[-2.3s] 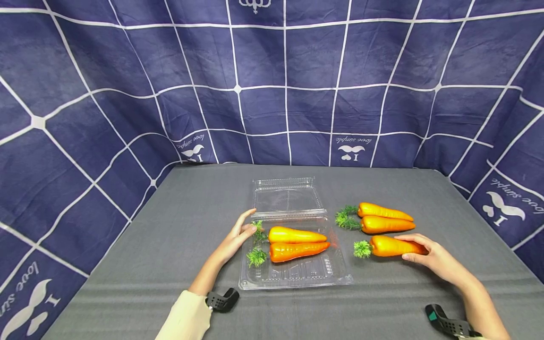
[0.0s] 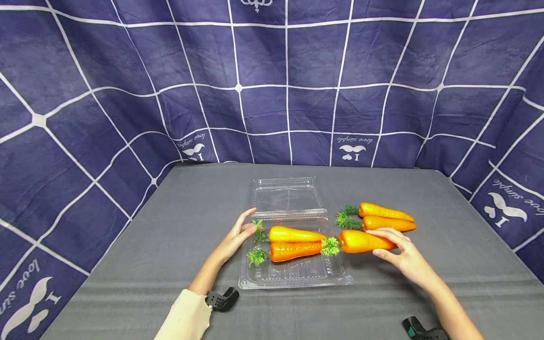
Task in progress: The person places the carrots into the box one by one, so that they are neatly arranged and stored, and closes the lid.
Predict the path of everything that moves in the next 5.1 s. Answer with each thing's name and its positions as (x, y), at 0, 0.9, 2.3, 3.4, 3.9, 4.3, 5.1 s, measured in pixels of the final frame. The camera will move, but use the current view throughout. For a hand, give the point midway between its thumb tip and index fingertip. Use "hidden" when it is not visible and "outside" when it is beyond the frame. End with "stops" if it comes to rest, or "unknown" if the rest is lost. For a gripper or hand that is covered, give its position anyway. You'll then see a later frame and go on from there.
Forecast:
orange carrot with green leaves: (365, 243) (341, 244) (298, 264) (297, 270) stops
right hand: (371, 245) (348, 249) (299, 267) (300, 271) (305, 265) (317, 254) (344, 235)

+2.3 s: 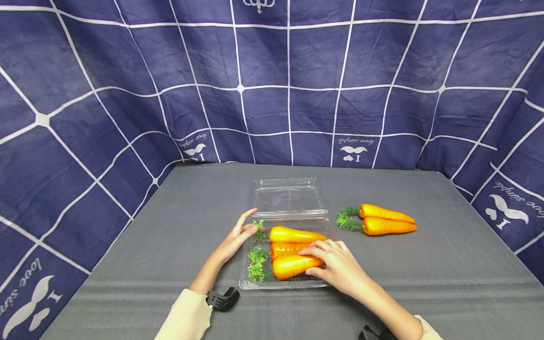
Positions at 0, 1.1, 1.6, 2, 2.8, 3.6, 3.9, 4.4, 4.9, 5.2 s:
right hand: (300, 267) (301, 272) (305, 265) (318, 255) (345, 236) (372, 221) (381, 220) (386, 225) stops

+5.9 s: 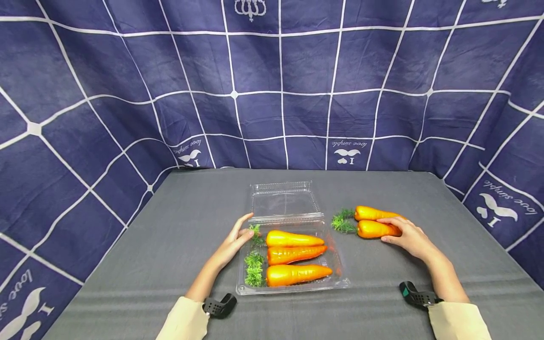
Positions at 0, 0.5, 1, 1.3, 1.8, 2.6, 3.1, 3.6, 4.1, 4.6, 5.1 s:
orange carrot with green leaves: (380, 230) (379, 230) (380, 230) (379, 229) (381, 227) (380, 223) (381, 222) (387, 218) (384, 217) (377, 216) (369, 215)
right hand: (381, 232) (381, 233) (382, 233) (382, 232) (384, 230) (384, 226) (385, 225) (390, 222) (387, 220) (380, 218) (372, 218)

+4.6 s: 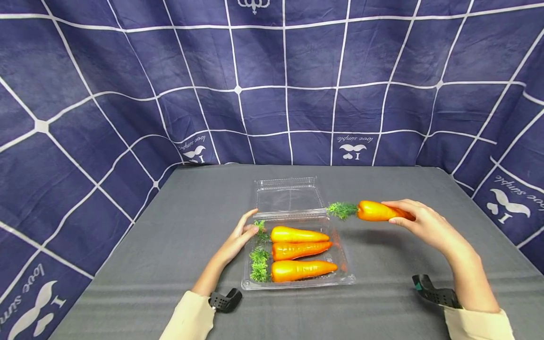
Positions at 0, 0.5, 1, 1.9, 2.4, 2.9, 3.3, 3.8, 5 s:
orange carrot with green leaves: (382, 212) (374, 212) (364, 212) (341, 219) (334, 225) (325, 230) (311, 234) (302, 234) (298, 236)
right hand: (385, 215) (377, 215) (369, 215) (345, 222) (336, 228) (325, 232) (309, 235) (298, 235) (311, 233)

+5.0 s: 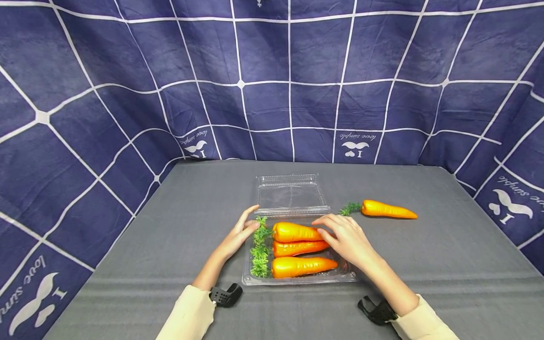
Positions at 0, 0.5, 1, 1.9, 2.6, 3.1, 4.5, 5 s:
orange carrot with dark green leaves: (387, 210) (387, 210) (387, 210) (387, 210) (386, 210) (386, 210) (382, 218) (382, 222)
right hand: (313, 231) (328, 225) (351, 218) (380, 212) (390, 212) (386, 211) (385, 219) (384, 223)

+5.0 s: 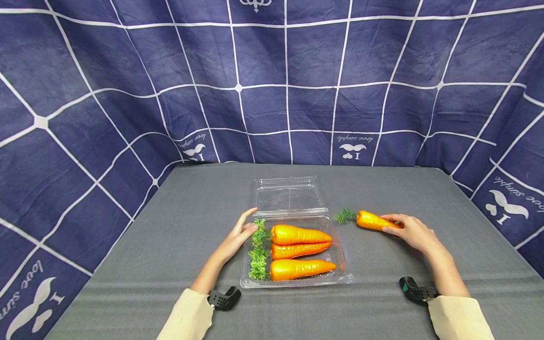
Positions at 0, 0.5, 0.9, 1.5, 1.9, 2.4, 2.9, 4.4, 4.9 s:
orange carrot with dark green leaves: (379, 223) (380, 222) (381, 218) (378, 213) (370, 212) (357, 215) (345, 222) (309, 246) (301, 248)
right hand: (381, 224) (384, 224) (385, 220) (383, 216) (375, 215) (361, 218) (348, 225) (312, 249) (302, 252)

